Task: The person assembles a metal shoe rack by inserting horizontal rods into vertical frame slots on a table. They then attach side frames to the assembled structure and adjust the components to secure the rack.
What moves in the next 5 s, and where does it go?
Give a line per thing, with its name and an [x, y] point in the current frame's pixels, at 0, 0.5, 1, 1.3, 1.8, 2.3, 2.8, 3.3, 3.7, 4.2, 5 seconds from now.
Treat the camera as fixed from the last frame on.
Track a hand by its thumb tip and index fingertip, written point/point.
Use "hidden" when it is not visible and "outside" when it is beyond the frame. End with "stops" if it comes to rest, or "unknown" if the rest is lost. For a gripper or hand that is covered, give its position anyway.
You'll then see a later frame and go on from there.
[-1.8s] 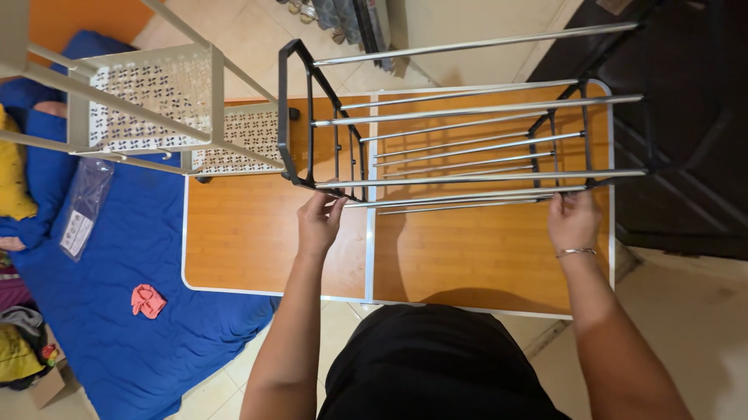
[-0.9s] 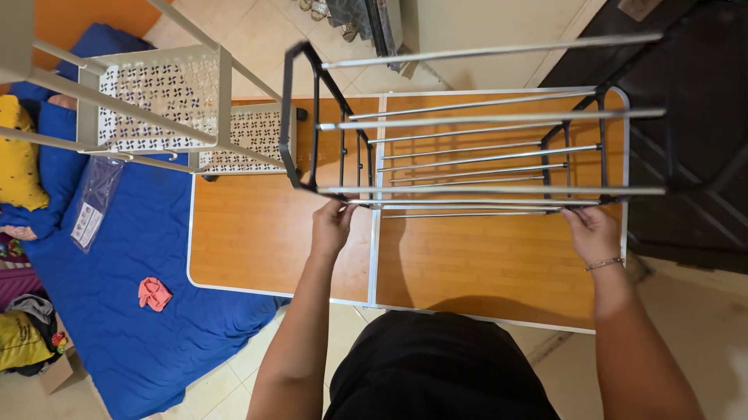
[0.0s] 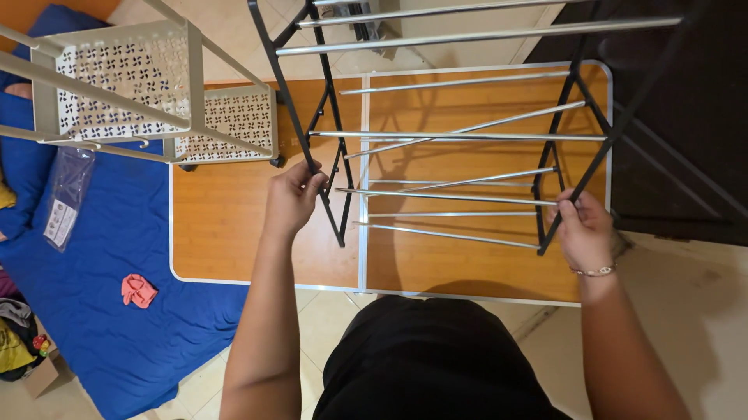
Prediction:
metal shoe rack with black side frames: [453, 131] [445, 154] [434, 160] [437, 160] [432, 158] [429, 158] [430, 152] [432, 154] [437, 155] [434, 152] [443, 168]
left hand: [322, 174]/[319, 168] [317, 167]/[319, 165] [332, 167]/[334, 166] [337, 166]/[339, 163] [338, 160]/[325, 145] [328, 150]/[323, 134] [331, 148]/[326, 132] [333, 146]/[328, 131] [336, 146]/[331, 132] [336, 146]/[331, 131] [346, 157]/[347, 148]
right hand: [564, 203]/[562, 199] [566, 197]/[559, 199] [545, 177]/[539, 181] [537, 178]/[529, 182] [508, 164]/[517, 142] [380, 136]/[375, 126] [381, 132]/[374, 132] [382, 131]/[375, 131] [383, 130]/[376, 133] [379, 128]/[375, 122] [382, 157]/[380, 153]

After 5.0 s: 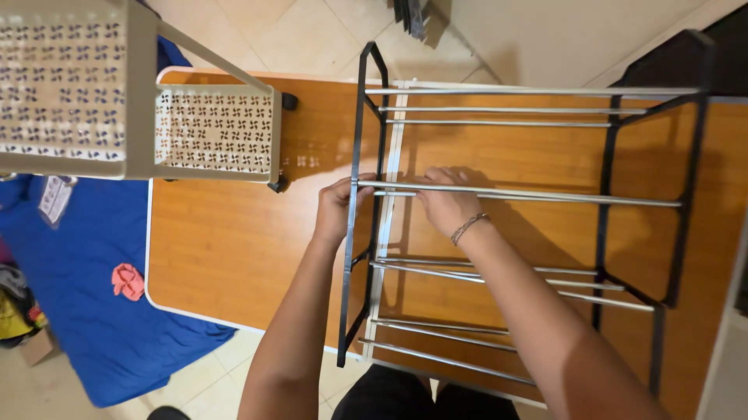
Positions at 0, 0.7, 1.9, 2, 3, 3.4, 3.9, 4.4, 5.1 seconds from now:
right hand: [419, 194]/[415, 186] [436, 190]/[424, 182] [433, 188]/[418, 181] [433, 186]/[418, 180] [435, 189]/[419, 185] [424, 186]/[415, 183] [423, 215]/[417, 196] [424, 194]/[422, 189] [426, 193]/[425, 187]

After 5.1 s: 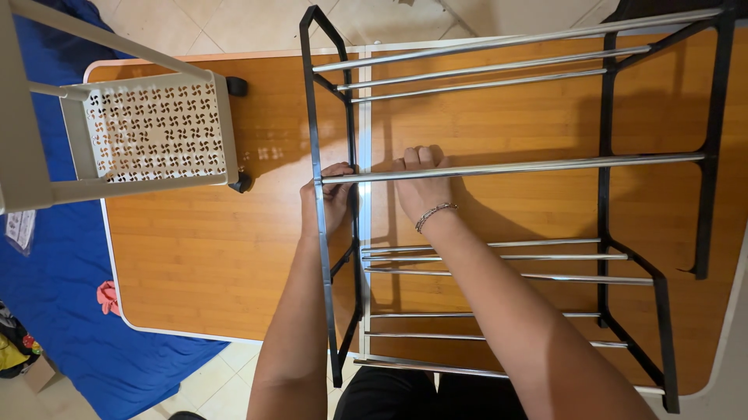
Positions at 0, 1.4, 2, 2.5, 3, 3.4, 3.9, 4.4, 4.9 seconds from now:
metal shoe rack with black side frames: [496, 212] [480, 218] [484, 226] [481, 226] stops
left hand: [352, 179]/[352, 171] [323, 299]/[318, 241] [341, 275]/[334, 246] [341, 276]/[334, 252] stops
right hand: [402, 175]/[402, 168] [438, 289]/[431, 236] [475, 274]/[459, 265] stops

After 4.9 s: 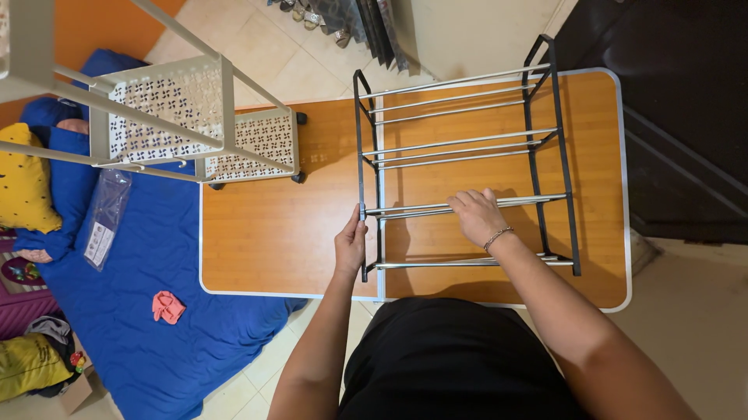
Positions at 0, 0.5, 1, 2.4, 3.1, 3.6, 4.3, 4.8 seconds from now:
metal shoe rack with black side frames: [462, 176] [461, 177] [462, 175] [464, 176] [470, 180] [473, 183] stops
left hand: [362, 224]/[357, 207] [363, 225]/[357, 207] [361, 223]/[358, 206] [366, 225]/[362, 207] [374, 228]/[369, 208] [371, 225]/[376, 218] [371, 227]/[376, 217] [373, 224]/[378, 212]
right hand: [464, 212]/[449, 204] [462, 212]/[448, 204] [463, 211]/[449, 203] [462, 211]/[448, 204] [450, 224]/[438, 205] [455, 222]/[446, 217] [458, 220]/[448, 216] [458, 216]/[447, 214]

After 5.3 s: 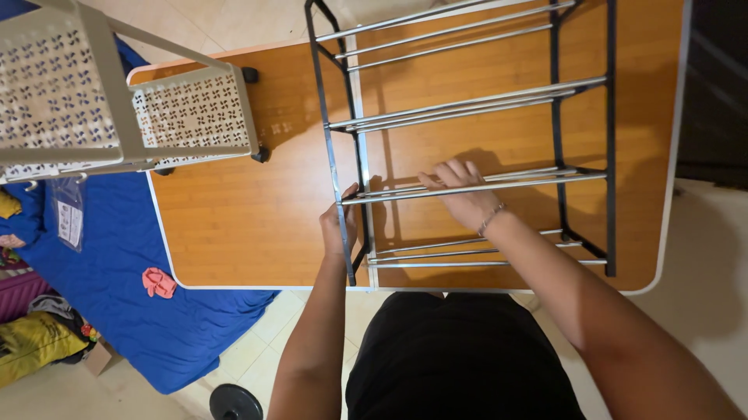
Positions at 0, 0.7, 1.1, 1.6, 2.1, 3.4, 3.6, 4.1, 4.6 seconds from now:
metal shoe rack with black side frames: [465, 142] [467, 140] [476, 138] [480, 131] [489, 132] [492, 140] stops
left hand: [352, 199]/[354, 186] [353, 194]/[355, 182] [354, 193]/[357, 182] [357, 188]/[359, 178] stops
right hand: [447, 193]/[427, 188] [461, 249]/[455, 240] [478, 253]/[460, 242] [459, 277]/[448, 264] [453, 186]/[448, 171] [462, 185]/[448, 178] stops

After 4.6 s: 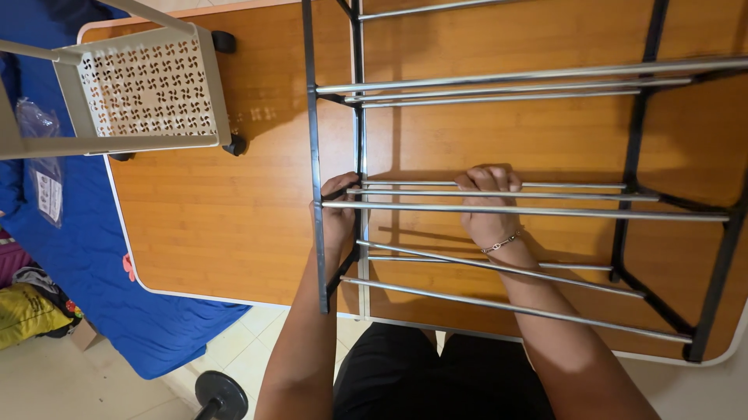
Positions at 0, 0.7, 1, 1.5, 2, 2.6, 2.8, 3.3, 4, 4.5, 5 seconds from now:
metal shoe rack with black side frames: [511, 144] [511, 146] [511, 148] [504, 142] [493, 99] [468, 115] [457, 106] [422, 236] [456, 266] [433, 252] [393, 323]
left hand: [354, 187]/[356, 177] [355, 186]/[354, 177] [357, 190]/[356, 180] [356, 190]/[354, 181] [348, 194]/[351, 180] [355, 232]/[353, 216] [345, 227]/[350, 218] [198, 295]/[247, 284] [88, 227]/[147, 224] [137, 291]/[140, 235] [95, 269]/[77, 217]
right hand: [470, 191]/[459, 184] [468, 192]/[458, 187] [470, 189]/[458, 186] [457, 189]/[447, 172] [500, 235]/[486, 207] [624, 215]/[636, 190] [612, 198]/[613, 175] [739, 269]/[690, 224] outside outside unknown

